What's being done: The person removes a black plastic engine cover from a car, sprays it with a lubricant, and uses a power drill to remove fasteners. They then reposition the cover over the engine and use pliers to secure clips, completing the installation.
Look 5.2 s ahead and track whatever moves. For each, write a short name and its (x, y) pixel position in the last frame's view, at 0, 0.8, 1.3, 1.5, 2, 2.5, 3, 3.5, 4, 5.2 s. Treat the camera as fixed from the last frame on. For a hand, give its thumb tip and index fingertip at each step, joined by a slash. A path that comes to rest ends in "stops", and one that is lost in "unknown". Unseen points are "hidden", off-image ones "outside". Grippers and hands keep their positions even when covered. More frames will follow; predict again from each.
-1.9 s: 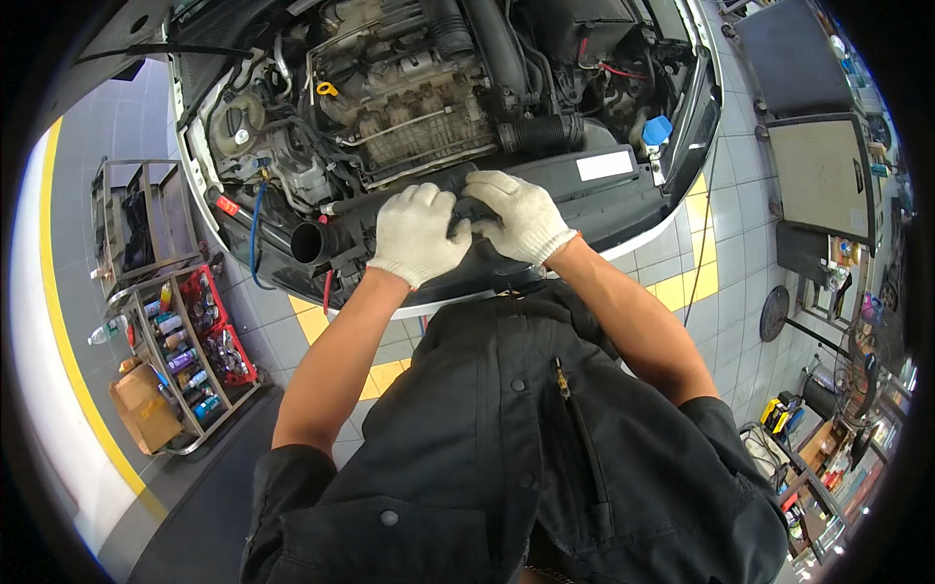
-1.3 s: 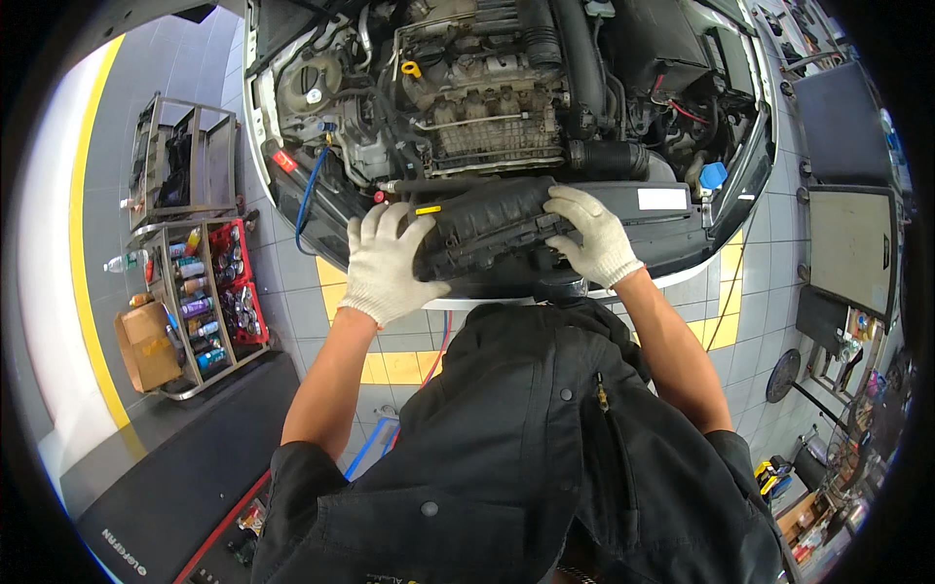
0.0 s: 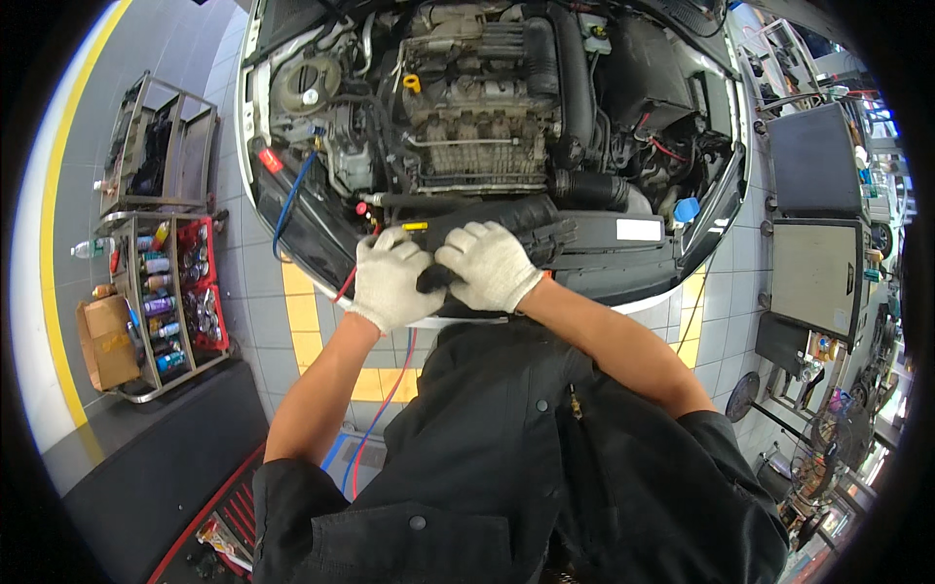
black plastic engine cover (air filter housing): (467, 234) (477, 263) (392, 314) (268, 387) (180, 411) (132, 415) (140, 369) (157, 363) (153, 344) (176, 292)
gray and blue cordless drill: hidden hidden hidden hidden (135, 353) (135, 353) (132, 356) (149, 356) (136, 332) (143, 339)
left hand: (438, 290)/(426, 270) (430, 380)/(405, 373) (398, 463)/(398, 459) (347, 433)/(350, 420) (195, 450)/(189, 425) (150, 450)/(150, 451) (147, 409)/(156, 402) (153, 388)/(164, 384) (150, 372)/(161, 367) (174, 261)/(177, 255)
right hand: (458, 284)/(453, 264) (472, 292)/(457, 266) (403, 322)/(387, 299) (287, 390)/(262, 371) (177, 384)/(161, 366) (128, 393)/(116, 384) (131, 352)/(131, 351) (147, 353)/(149, 355) (140, 320)/(139, 330) (148, 331)/(148, 341)

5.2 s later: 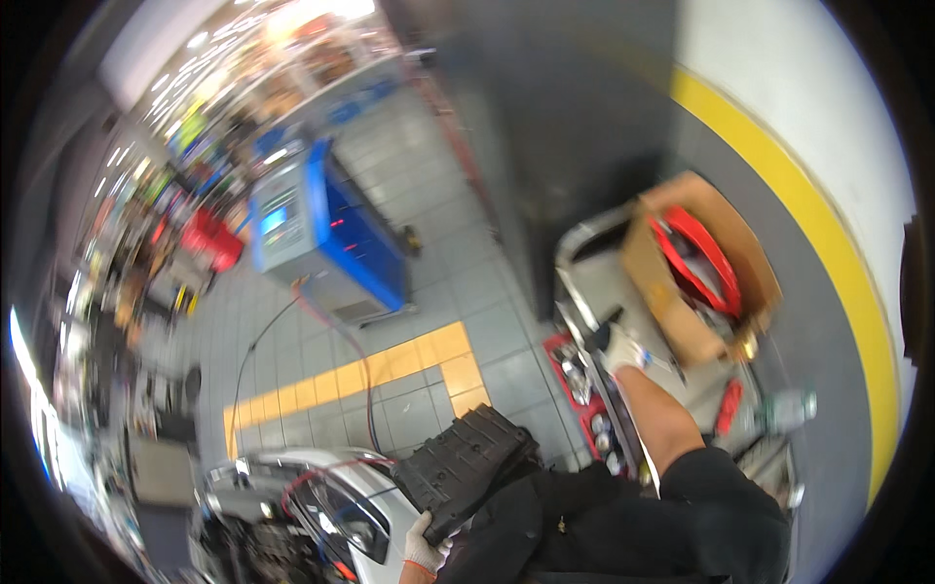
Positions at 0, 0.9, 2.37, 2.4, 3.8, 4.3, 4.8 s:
black plastic engine cover (air filter housing): (460, 467) (408, 375) (381, 144) (381, 142) (404, 85) (444, 79) (438, 57)
black and red cordless drill: hidden (445, 57) (445, 57) (445, 57) (457, 61) (434, 51) (417, 43)
left hand: (425, 514)/(442, 515) (402, 405)/(406, 414) (376, 152)/(361, 160) (375, 150)/(362, 157) (380, 91)/(379, 90) (422, 80)/(425, 81) (433, 56)/(440, 51)
right hand: (605, 347)/(611, 326) (557, 338)/(567, 308) (400, 123)/(406, 136) (399, 122)/(406, 133) (450, 68)/(463, 68) (432, 59)/(445, 60) (411, 53)/(419, 54)

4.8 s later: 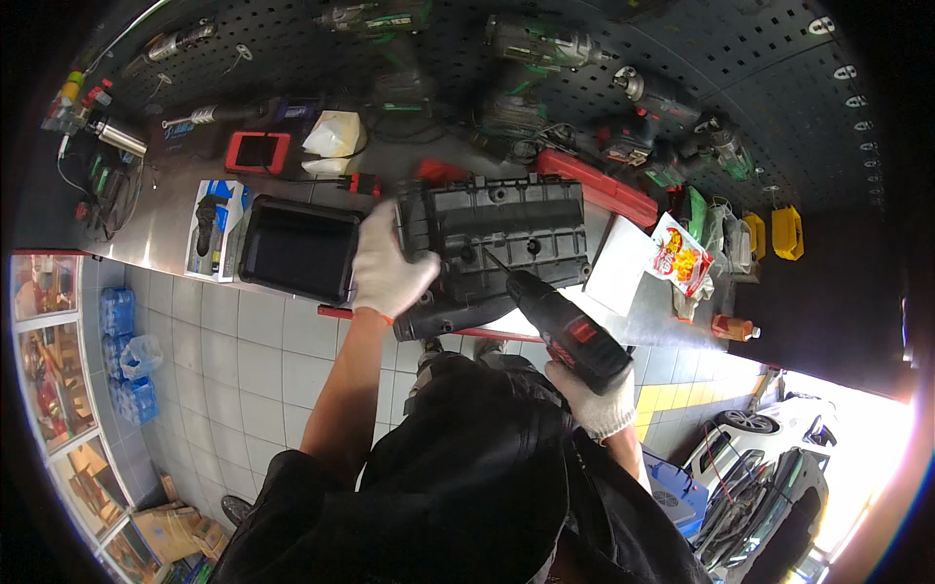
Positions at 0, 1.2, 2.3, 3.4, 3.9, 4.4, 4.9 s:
black and red cordless drill: (570, 333) (526, 333) (522, 341) (517, 290) (509, 291) (504, 289) (541, 297)
left hand: (431, 251)/(399, 204) (491, 265)/(469, 204) (498, 267)/(472, 205) unknown
right hand: (548, 366)/(563, 337) (527, 360)/(540, 327) (525, 366)/(544, 325) (539, 311)/(527, 262) (532, 309)/(517, 259) (524, 308)/(513, 265) (569, 324)/(544, 255)

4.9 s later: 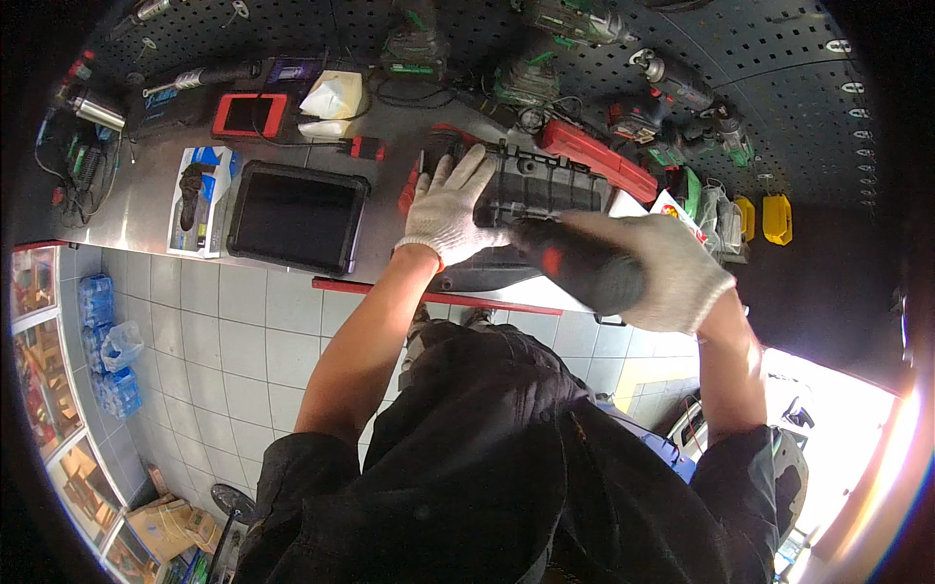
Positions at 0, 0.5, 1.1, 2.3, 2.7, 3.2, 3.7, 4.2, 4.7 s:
black plastic engine cover (air filter housing): (511, 209) (508, 220) hidden (510, 220) (508, 211) (504, 207) (499, 207) (494, 205) (493, 216)
black and red cordless drill: (581, 266) (617, 306) (601, 316) (619, 266) (602, 266) (594, 266) (587, 267) (577, 273) (696, 267)
left hand: (497, 231)/(491, 161) (548, 243)/(522, 164) unknown
right hand: (600, 294)/(575, 225) (610, 334)/(621, 282) (599, 334)/(615, 281) (630, 303)/(620, 261) (612, 290)/(607, 262) (613, 292)/(612, 269) (607, 295)/(609, 272) (608, 283)/(594, 266) (688, 277)/(692, 256)

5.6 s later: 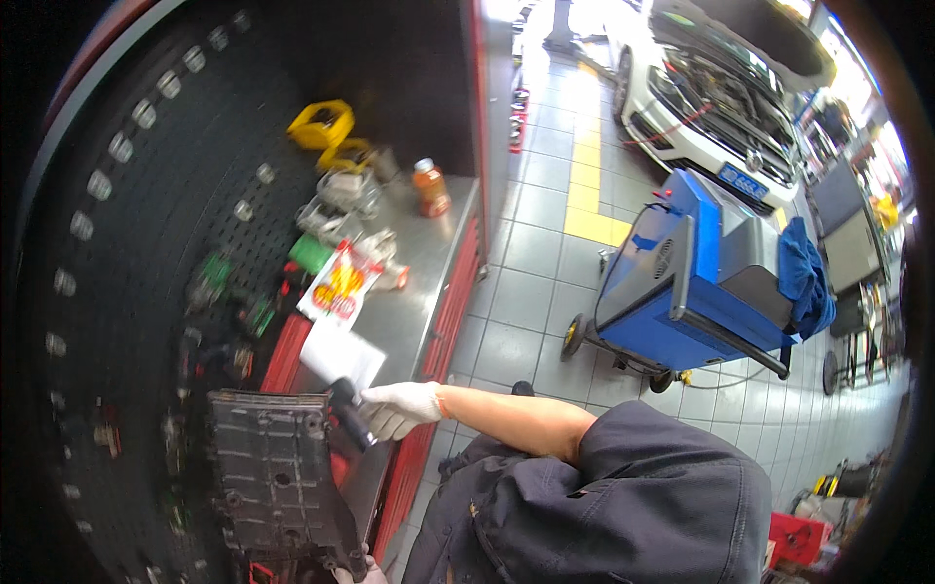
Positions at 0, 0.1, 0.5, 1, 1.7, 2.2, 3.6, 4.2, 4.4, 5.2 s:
black plastic engine cover (air filter housing): (280, 482) (286, 439) (469, 261) (576, 139) (555, 104) (539, 110) (583, 104) (607, 94) stops
gold spray can: hidden hidden hidden hidden (509, 71) (509, 71) (584, 40) (594, 42) stops
left hand: (329, 560)/(332, 546) (329, 532)/(337, 515) (476, 377)/(438, 346) (547, 116)/(534, 100) (533, 92)/(527, 100) (529, 106)/(528, 115) (613, 107)/(598, 118) (615, 98)/(598, 100) (612, 100)/(597, 102) (607, 95)/(589, 96)
right hand: (358, 391)/(359, 417) (379, 353)/(360, 387) (543, 206)/(505, 200) (622, 155)/(611, 143) (603, 107)/(598, 120) (542, 80)/(541, 90) (575, 39)/(564, 46) (596, 58)/(579, 51) (599, 62)/(583, 58) (596, 58)/(580, 50)

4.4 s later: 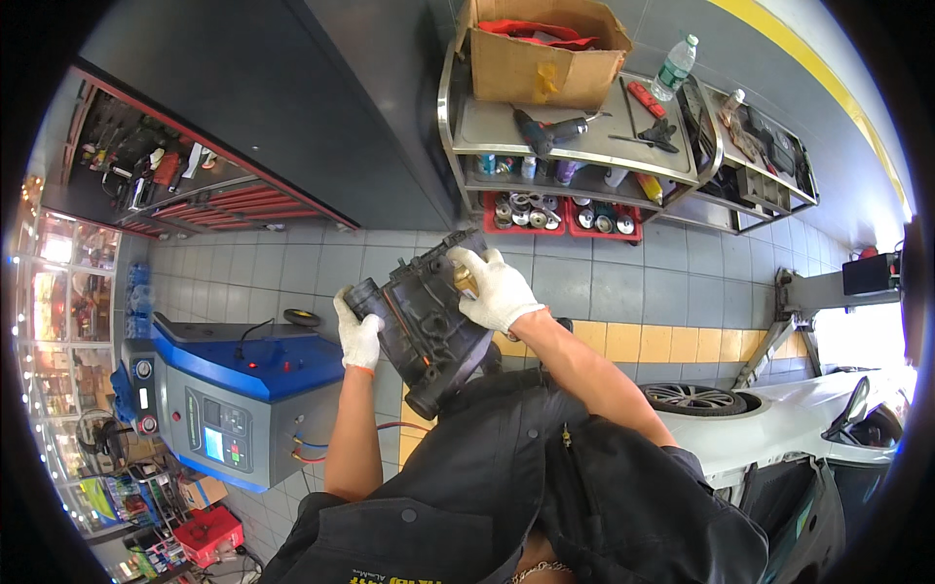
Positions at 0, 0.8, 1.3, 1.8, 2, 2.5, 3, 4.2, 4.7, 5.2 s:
black plastic engine cover (air filter housing): (424, 321) (434, 313) (427, 296) (423, 288) (426, 290) (414, 314) (390, 337) (550, 294) (555, 431) outside
gold spray can: (466, 279) (500, 278) (547, 294) (481, 335) (473, 334) (535, 280) (600, 185) hidden hidden hidden
left hand: (373, 319)/(349, 286) (378, 309)/(358, 272) (357, 307)/(343, 272) (377, 285)/(342, 276) (378, 285)/(347, 277) (376, 314)/(348, 315) (346, 353)/(354, 343) (525, 242)/(525, 250) (551, 373)/(548, 384) (538, 558)/(564, 530)
right hand: (468, 299)/(453, 256) (497, 295)/(488, 249) (539, 308)/(538, 268) (491, 353)/(463, 316) (483, 353)/(457, 316) (517, 301)/(537, 267) (585, 190)/(598, 186) (509, 325)/(540, 319) (517, 452)/(547, 467) outside

